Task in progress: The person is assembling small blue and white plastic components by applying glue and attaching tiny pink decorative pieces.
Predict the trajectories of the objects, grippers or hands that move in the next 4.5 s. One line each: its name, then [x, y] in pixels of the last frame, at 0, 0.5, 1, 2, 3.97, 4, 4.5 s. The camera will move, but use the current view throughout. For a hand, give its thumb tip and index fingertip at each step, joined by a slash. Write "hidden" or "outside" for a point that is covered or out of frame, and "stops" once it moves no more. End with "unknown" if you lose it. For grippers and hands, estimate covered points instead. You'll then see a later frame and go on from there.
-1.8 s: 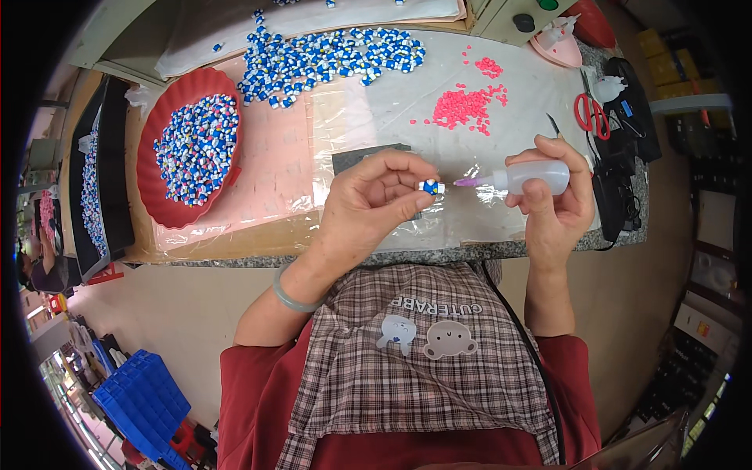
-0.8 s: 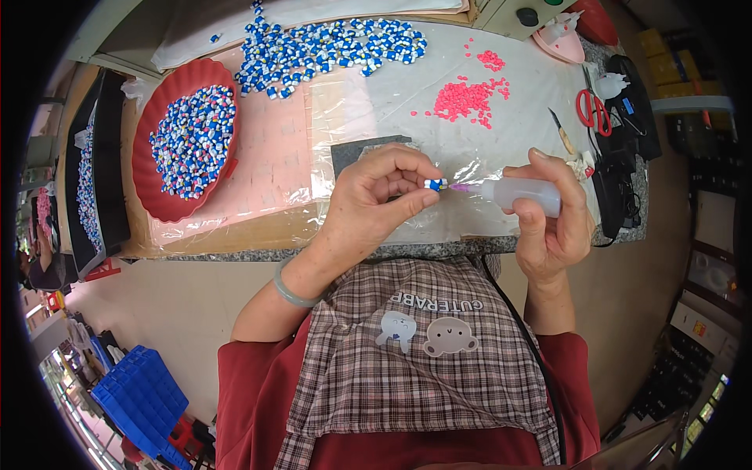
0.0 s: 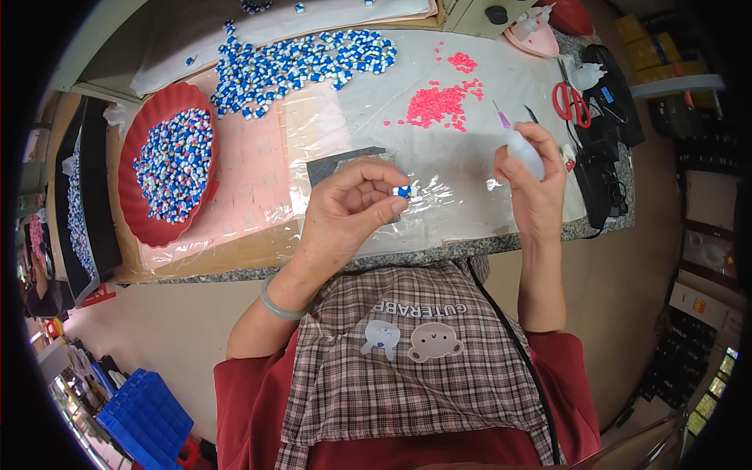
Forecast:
glue bottle with purple nozzle: [523, 154] [484, 136] [488, 133] [477, 187] [498, 173] [497, 172] [505, 154]
small blue and white plastic figure: [402, 192] [402, 193] [402, 190] [424, 197] [244, 151] [227, 151] hidden
left hand: [403, 203]/[403, 180] [401, 205]/[401, 181] [402, 201]/[402, 178] [418, 205]/[424, 187] [234, 159]/[228, 143] [223, 157]/[216, 142] [179, 150]/[178, 137]
right hand: [506, 157]/[522, 133] [473, 133]/[479, 123] [472, 130]/[474, 129] [440, 198]/[451, 184] [485, 172]/[480, 158] [487, 171]/[481, 154] [504, 160]/[497, 131]

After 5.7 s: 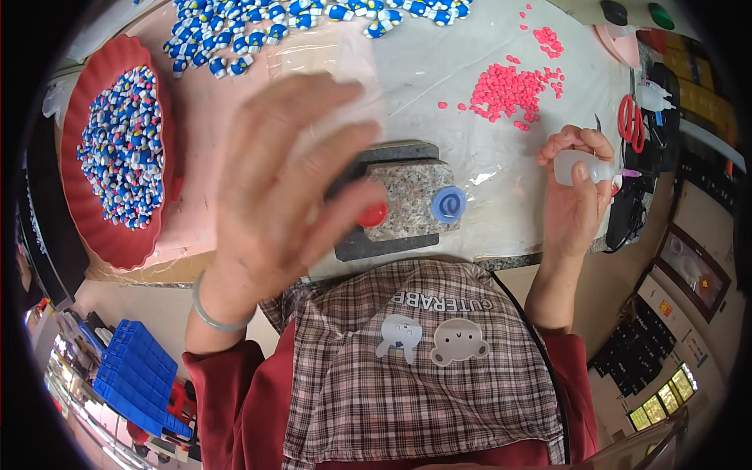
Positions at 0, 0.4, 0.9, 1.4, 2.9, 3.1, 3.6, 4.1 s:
glue bottle with purple nozzle: [580, 167] [580, 178] [576, 183] [578, 182] [611, 82] stops
glue bottle with white nozzle and red label: [651, 96] [651, 96] [651, 96] [651, 96] [651, 96] [651, 96] [633, 85] [636, 87]
left hand: [352, 173]/[357, 120] [392, 246]/[419, 162] [381, 240]/[422, 164] unknown
right hand: [582, 169]/[583, 128] [577, 176]/[575, 141] [568, 178]/[568, 146] [572, 177]/[570, 147] [609, 89]/[628, 74] [654, 107]/[671, 114] [631, 83]/[642, 95] [639, 95]/[645, 99]

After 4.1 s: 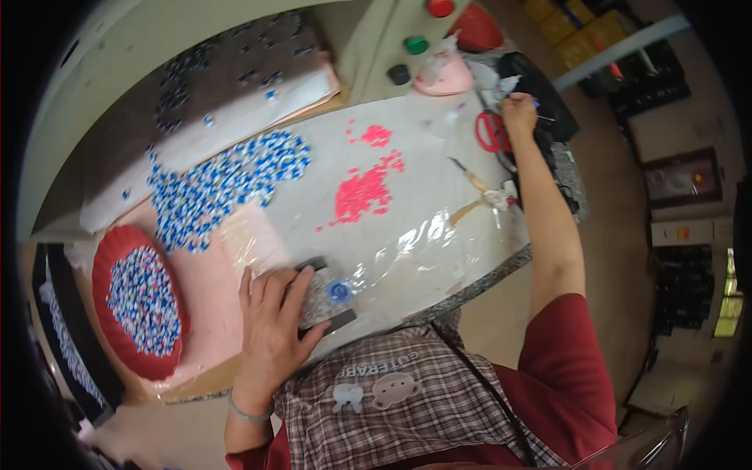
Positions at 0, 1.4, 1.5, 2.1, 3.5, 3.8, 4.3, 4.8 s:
glue bottle with white nozzle and red label: [503, 93] [508, 114] [504, 126] [408, 265] [369, 288] [378, 273] [423, 242] [515, 102]
small blue and white plastic figure: hidden hidden hidden [270, 220] [249, 292] [249, 291] [242, 292] [243, 283]
left hand: [326, 326]/[319, 272] [293, 282]/[275, 241] [285, 267]/[270, 230] [266, 224]/[269, 215] [252, 298]/[250, 282] [253, 297]/[250, 280] [246, 297]/[245, 281] [243, 290]/[243, 272]
right hand: [508, 98]/[516, 96] [505, 113]/[509, 95] [502, 127]/[504, 107] [416, 271]/[401, 238] [388, 276]/[387, 222] [398, 257]/[397, 215] [418, 254]/[413, 219] [504, 105]/[520, 101]

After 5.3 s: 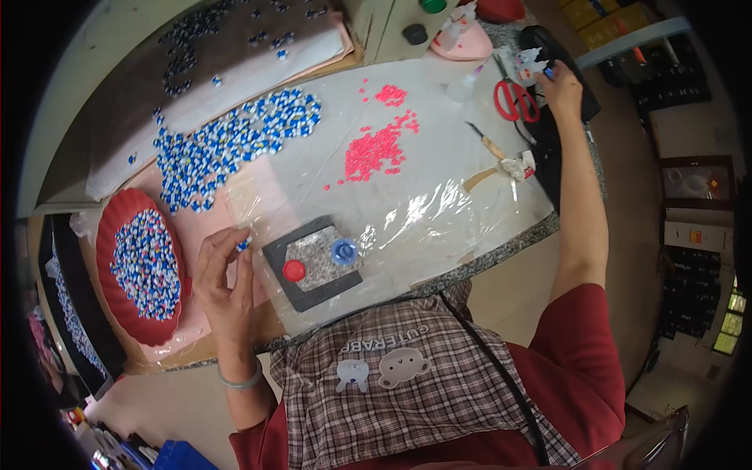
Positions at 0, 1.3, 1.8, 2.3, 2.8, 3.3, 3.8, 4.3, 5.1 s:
small blue and white plastic figure: [243, 244] [272, 249] [264, 247] [275, 247] [284, 253] [288, 257] [312, 259] [336, 262] [327, 257]
tiny pink decorative piece: hidden hidden [395, 192] [377, 237] [364, 250] [364, 250] [360, 258] [345, 263] [333, 258]
left hand: [243, 252]/[243, 236] [274, 263]/[274, 235] [267, 258]/[267, 232] [276, 259]/[275, 233] [284, 262]/[283, 239] [287, 265]/[291, 245] [308, 266]/[311, 250] [334, 270]/[332, 257] [325, 267]/[329, 247]
right hand: [534, 71]/[550, 61] [414, 170]/[414, 167] [398, 193]/[405, 183] [379, 235]/[384, 215] [366, 245]/[370, 224] [365, 246]/[367, 223] [362, 254]/[364, 222] [350, 259]/[354, 227] [372, 211]/[372, 210]

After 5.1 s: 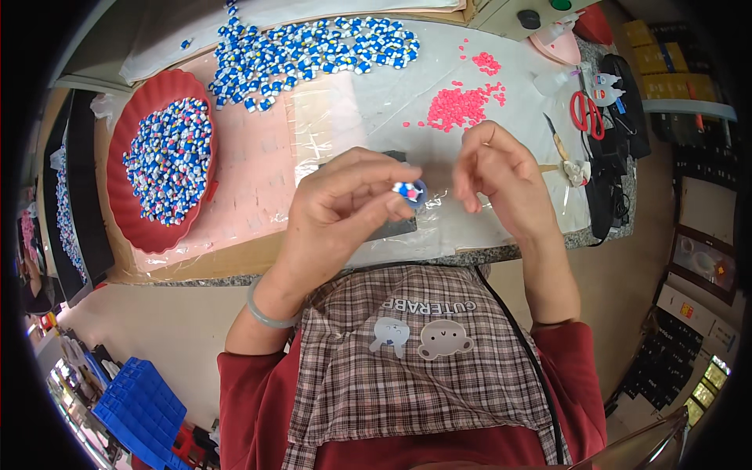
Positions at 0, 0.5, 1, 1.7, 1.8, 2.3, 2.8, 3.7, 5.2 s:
small blue and white plastic figure: [407, 190] [347, 183] hidden hidden hidden hidden hidden hidden hidden
small blue and white plastic figure: hidden hidden hidden hidden hidden hidden hidden [336, 145] [366, 172]
tiny pink decorative piece: hidden hidden hidden hidden hidden hidden [463, 155] [459, 171] [434, 189]
left hand: [400, 200]/[413, 179] [344, 191]/[344, 175] [157, 151]/[149, 133] [348, 96]/[363, 83] [350, 96]/[364, 84] [358, 81]/[368, 66] [362, 80]/[370, 71] [331, 150]/[340, 132] [358, 180]/[367, 157]
right hand: [469, 158]/[462, 158] [520, 132]/[490, 142] [475, 139]/[479, 127] [485, 138]/[481, 129] [479, 143]/[478, 134] [477, 156]/[471, 145] [475, 158]/[471, 149] [464, 173]/[469, 167] [446, 187]/[442, 179]

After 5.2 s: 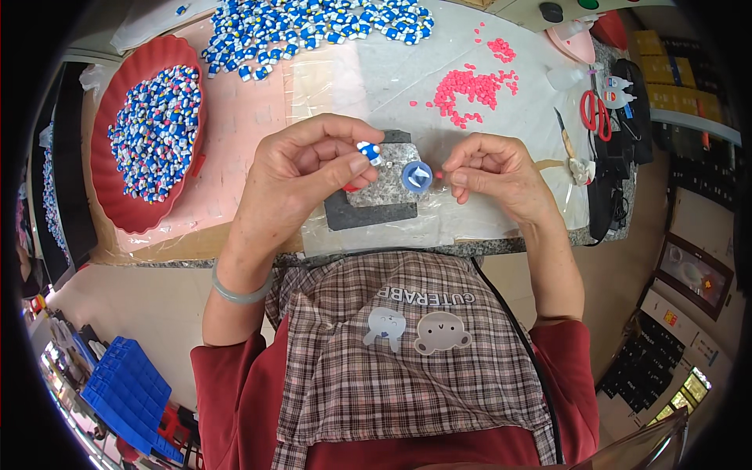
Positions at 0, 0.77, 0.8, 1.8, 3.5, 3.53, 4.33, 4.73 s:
small blue and white plastic figure: [370, 152] [349, 144] [350, 144] [351, 148] [377, 158] [376, 159] [378, 163] [412, 175]
tiny pink decorative piece: [439, 175] [483, 190] [483, 190] [483, 190] [438, 184] [437, 184] stops
left hand: [361, 160]/[373, 136] [341, 151]/[351, 124] [341, 150]/[351, 123] [343, 155]/[353, 128] [372, 165]/[379, 139] [370, 166]/[379, 140] [371, 173]/[380, 149] [400, 182]/[409, 164]
right hand: [454, 175]/[449, 166] [500, 174]/[497, 168] [500, 179]/[497, 174] [502, 152]/[499, 142] [443, 181]/[453, 161] [442, 182]/[452, 162] [438, 184]/[447, 158] [440, 186]/[460, 154]

